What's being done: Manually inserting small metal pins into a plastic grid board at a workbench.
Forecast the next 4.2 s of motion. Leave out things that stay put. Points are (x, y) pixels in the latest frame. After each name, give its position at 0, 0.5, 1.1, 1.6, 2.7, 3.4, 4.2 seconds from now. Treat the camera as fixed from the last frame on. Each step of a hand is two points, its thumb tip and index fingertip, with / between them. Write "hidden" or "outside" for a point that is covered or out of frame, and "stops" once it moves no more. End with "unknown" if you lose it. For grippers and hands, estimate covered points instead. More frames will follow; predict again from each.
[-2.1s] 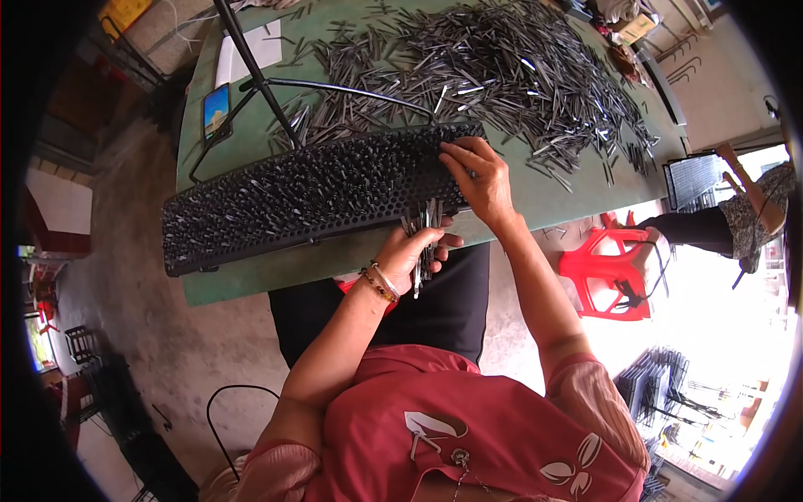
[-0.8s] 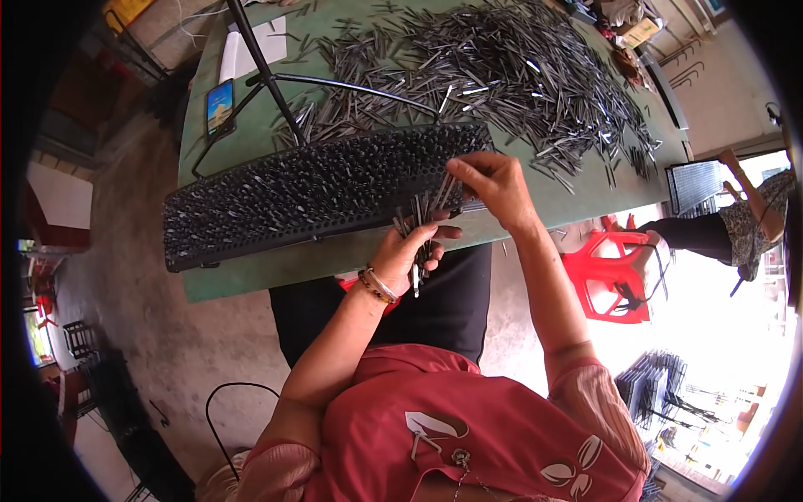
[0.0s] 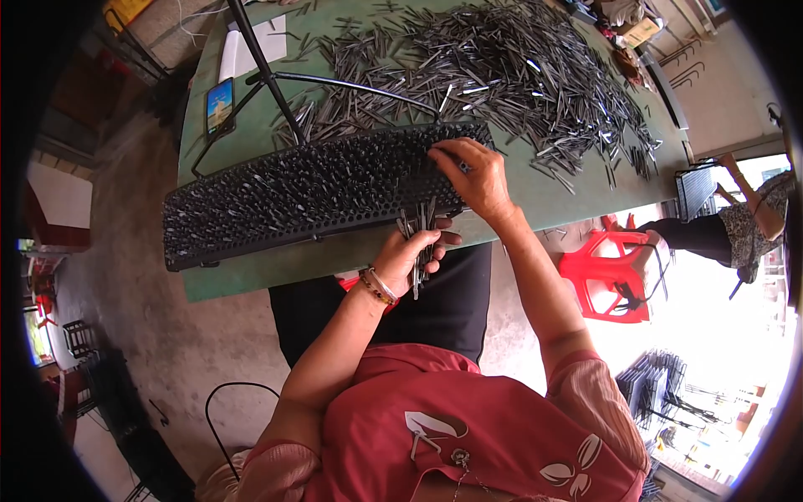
right hand: (439, 157)/(440, 147) (436, 162)/(436, 147) (439, 168)/(440, 156) (450, 164)/(448, 164) (420, 173)/(418, 158) (433, 198)/(437, 194) (432, 164)/(428, 149)

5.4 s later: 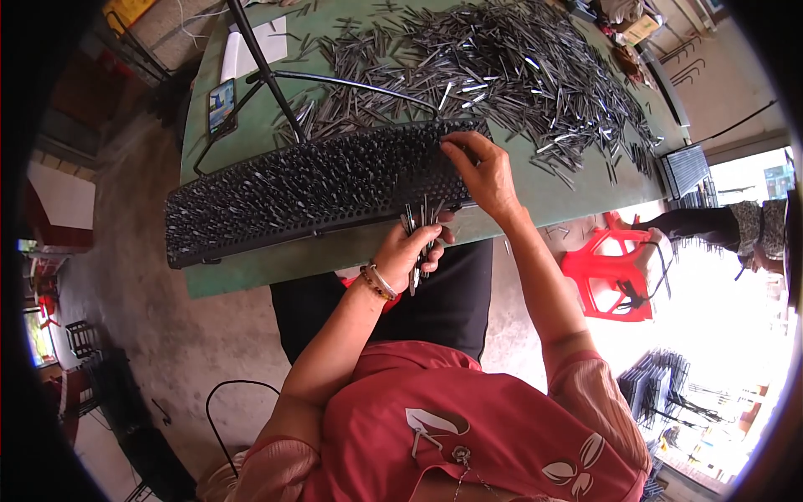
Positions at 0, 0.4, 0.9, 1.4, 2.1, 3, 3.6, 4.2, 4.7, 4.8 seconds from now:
right hand: (449, 147)/(448, 141) (444, 157)/(441, 149) (446, 156)/(442, 148) (443, 159)/(440, 148) (442, 165)/(444, 153) (424, 159)/(426, 147) (419, 174)/(417, 160) (417, 176)/(420, 162) (438, 168)/(439, 173) (438, 158)/(442, 161)

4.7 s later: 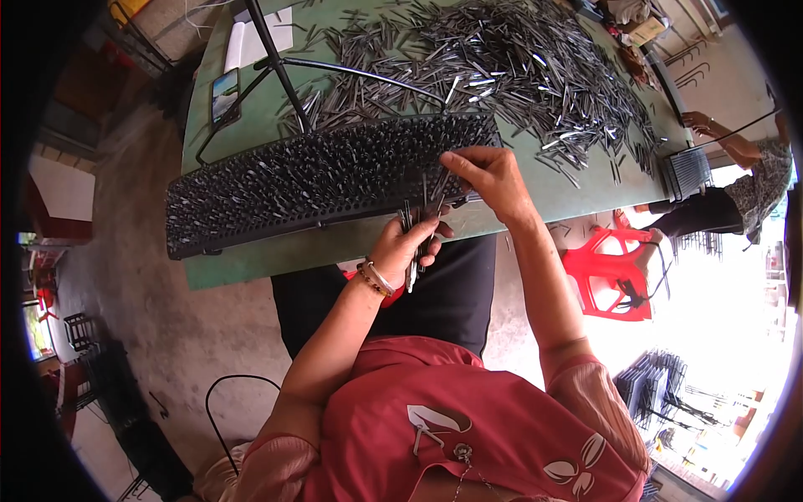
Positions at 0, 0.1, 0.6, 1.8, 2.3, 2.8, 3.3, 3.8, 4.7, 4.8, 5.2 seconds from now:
bundle of thin metal pins: (417, 240) (415, 242) (412, 243) (413, 245) (409, 249) (400, 247) (412, 215) (416, 257) (408, 254) (408, 254) (400, 246)
left hand: (435, 219)/(448, 214) (431, 216)/(446, 213) (421, 212)/(436, 220) (424, 216)/(438, 225) (428, 218)/(441, 223) (423, 225)/(433, 221) (437, 208)/(418, 173) (430, 251)/(423, 211) (422, 237)/(432, 226) (422, 238)/(432, 226) (418, 223)/(422, 222)
right hand: (446, 161)/(447, 167) (447, 151)/(450, 154) (440, 155)/(442, 145) (440, 162)/(442, 152) (426, 164)/(426, 148) (411, 178)/(406, 164) (453, 196)/(419, 187) (440, 230)/(431, 242) (440, 161)/(439, 154) (436, 158)/(435, 150) (430, 181)/(427, 174)

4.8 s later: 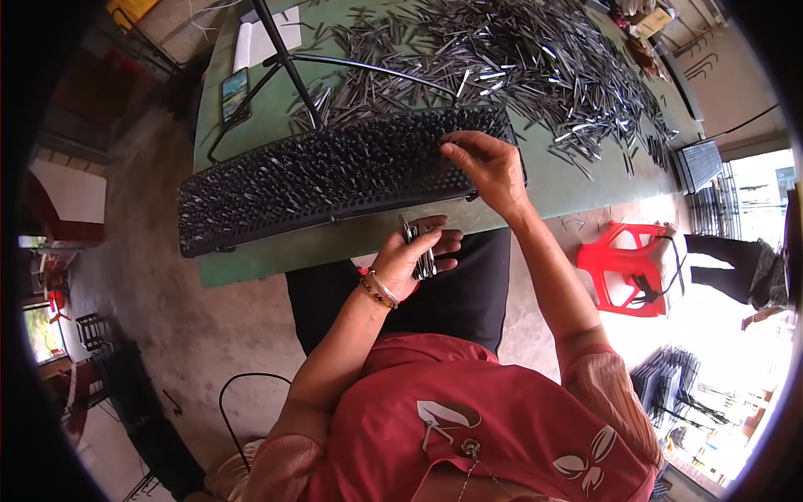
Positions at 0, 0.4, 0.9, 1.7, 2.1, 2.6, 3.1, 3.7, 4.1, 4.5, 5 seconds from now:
bundle of thin metal pins: (422, 248) (414, 240) (414, 233) (425, 251) (424, 239) (415, 242) (413, 240) (417, 240) stops
left hand: (435, 231)/(445, 220) (431, 217)/(435, 216) (436, 218)/(439, 223) (433, 226)/(447, 237) (425, 211)/(441, 218) (425, 224)/(436, 223) (432, 232)/(436, 224) (428, 227)/(438, 222) (435, 225)/(446, 220) (433, 219)/(442, 216) (432, 216)/(441, 216)
right hand: (447, 151)/(446, 143) (442, 174)/(439, 167) (448, 185)/(447, 176) (441, 223)/(439, 223) (448, 191)/(445, 193) (443, 149)/(441, 138) (433, 168)/(428, 152) (437, 174)/(437, 160) (438, 215)/(439, 217) (444, 204)/(446, 202) (457, 166)/(458, 162)

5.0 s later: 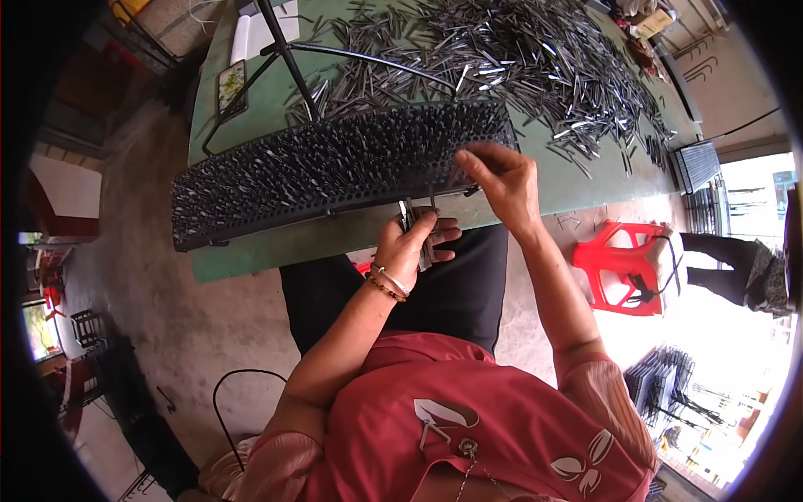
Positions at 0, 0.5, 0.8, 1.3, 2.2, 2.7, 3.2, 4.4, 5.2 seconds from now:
right hand: (458, 161)/(459, 157) (446, 157)/(449, 144) (445, 164)/(446, 149) (448, 158)/(448, 142) (422, 169)/(416, 155) (436, 201)/(438, 198) (445, 150)/(446, 139) (449, 180)/(446, 166) (440, 169)/(434, 156)

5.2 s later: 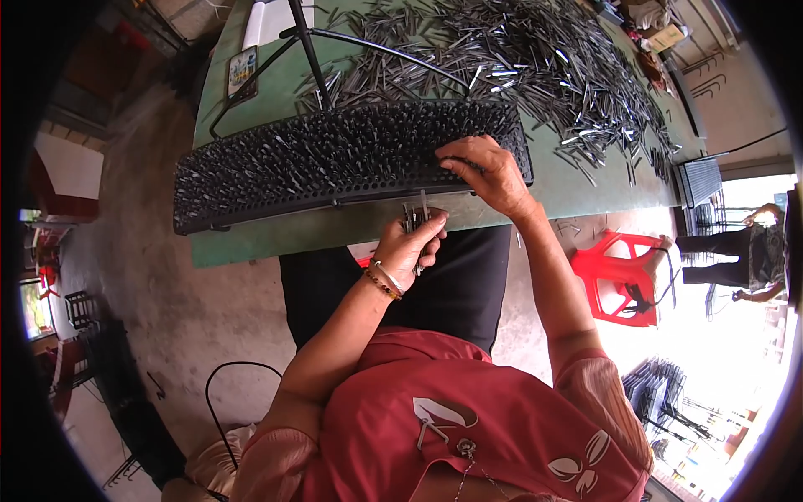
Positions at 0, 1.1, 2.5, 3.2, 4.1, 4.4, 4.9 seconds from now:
bundle of thin metal pins: (415, 227) (422, 226) (416, 241) (419, 246) (412, 238) (418, 239) (424, 239)
left hand: (442, 218)/(443, 222) (445, 225)/(450, 222) (434, 225)/(446, 223) (431, 235)/(450, 227) (426, 224)/(443, 216) (424, 221)/(442, 217) (439, 217)/(464, 218)
right hand: (448, 166)/(443, 153) (443, 180)/(439, 170) (451, 153)/(451, 147) (447, 164)/(443, 155) (444, 207)/(436, 185) (452, 261)/(433, 247) (480, 169)/(480, 159)

